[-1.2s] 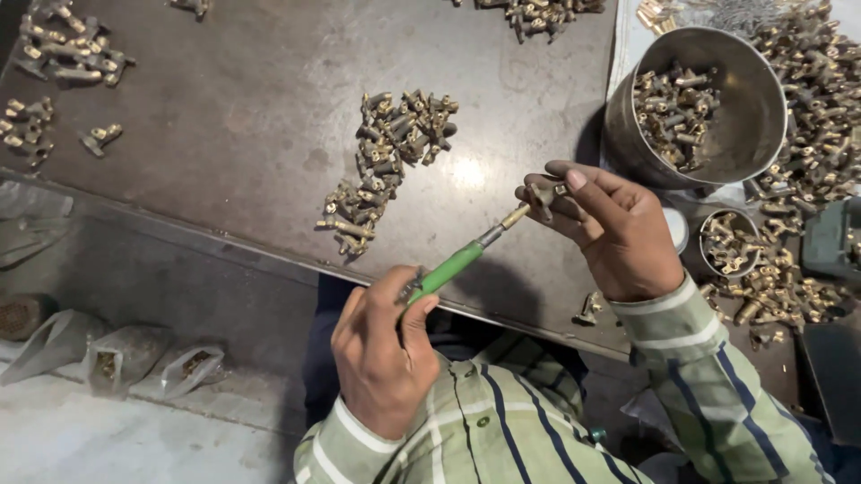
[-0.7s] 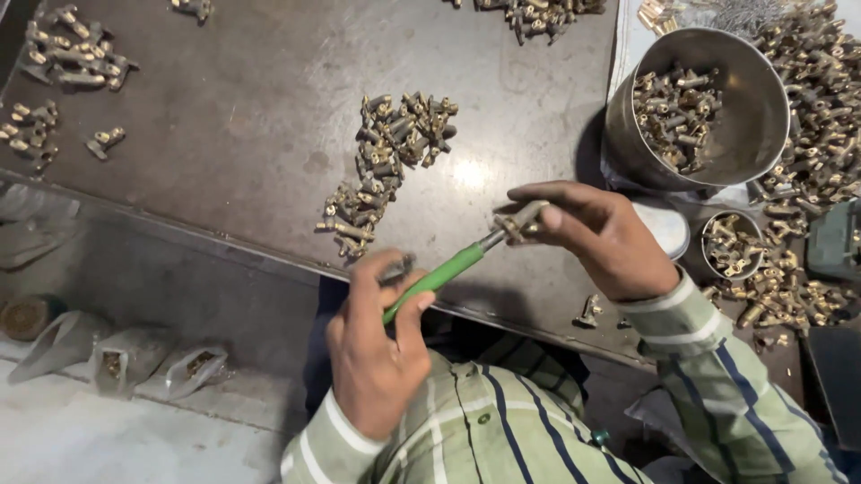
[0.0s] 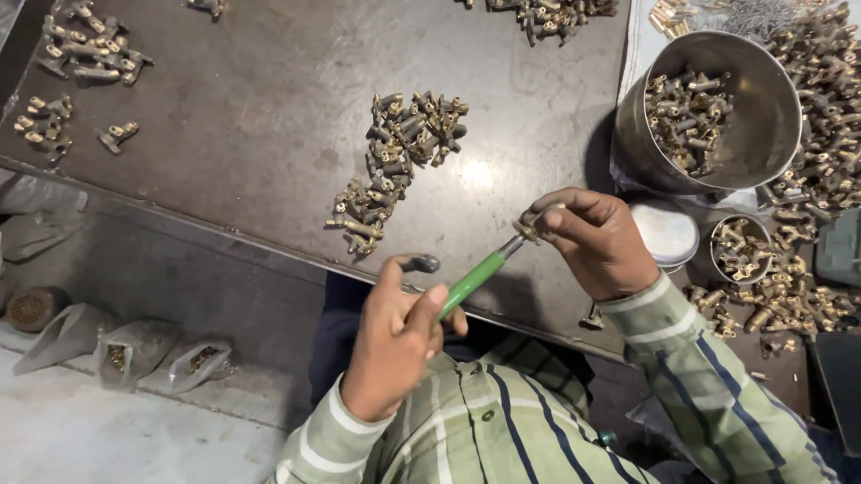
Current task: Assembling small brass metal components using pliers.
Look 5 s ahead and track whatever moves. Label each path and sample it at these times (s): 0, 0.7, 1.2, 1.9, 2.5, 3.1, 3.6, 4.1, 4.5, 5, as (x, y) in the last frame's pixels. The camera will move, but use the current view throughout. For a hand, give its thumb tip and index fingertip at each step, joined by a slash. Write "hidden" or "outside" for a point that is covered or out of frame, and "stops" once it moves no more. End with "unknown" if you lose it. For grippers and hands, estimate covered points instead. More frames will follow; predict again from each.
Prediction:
green-handled screwdriver tool: (476, 277) (479, 270) (469, 267) (467, 283) (468, 279) (420, 267) (403, 268) (460, 264) (425, 332) (430, 312)
small brass valve component: (535, 223) (566, 192) (535, 228) (534, 236) (555, 227) hidden hidden hidden hidden hidden
small brass valve component: hidden hidden hidden hidden hidden hidden (503, 183) (509, 240) (478, 287) (464, 263)
left hand: (443, 294)/(437, 265) (454, 293)/(432, 256) (429, 294)/(447, 284) (446, 294)/(417, 252) (448, 294)/(415, 247) (405, 286)/(370, 259) (389, 287)/(354, 258) (434, 310)/(456, 260) (409, 348)/(388, 308) (416, 332)/(395, 291)
right hand: (553, 217)/(539, 208) (597, 181)/(580, 174) (551, 212)/(535, 214) (564, 242)/(541, 224) (572, 229)/(558, 213) (476, 166)/(483, 159) (508, 186)/(495, 170) (517, 248)/(497, 220) (489, 301)/(454, 270) (465, 268)/(454, 259)

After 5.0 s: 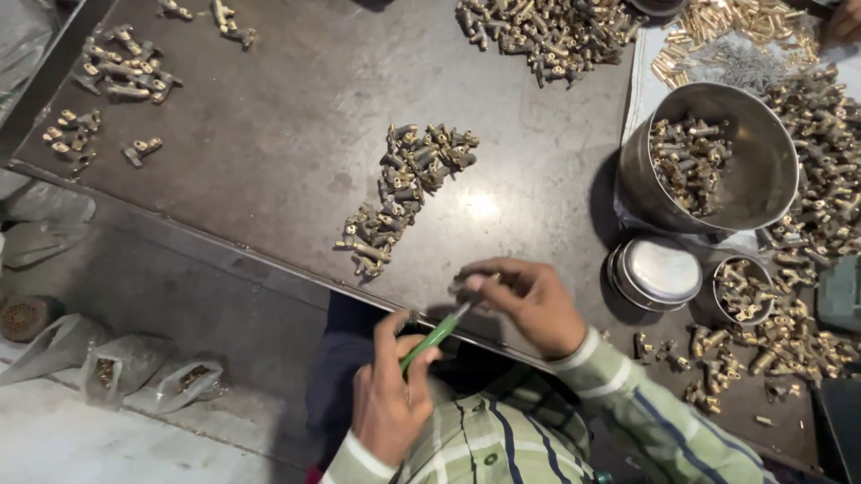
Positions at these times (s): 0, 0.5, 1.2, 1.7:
green-handled screwdriver tool: (439, 333) (517, 312) (587, 354) (586, 349)
left hand: (425, 352)/(406, 311) (493, 330)/(472, 272) (497, 329)/(505, 262) (503, 329)/(519, 273)
right hand: (474, 291)/(463, 282) (528, 296)/(504, 283) (556, 320)/(530, 291) (558, 314)/(531, 286)

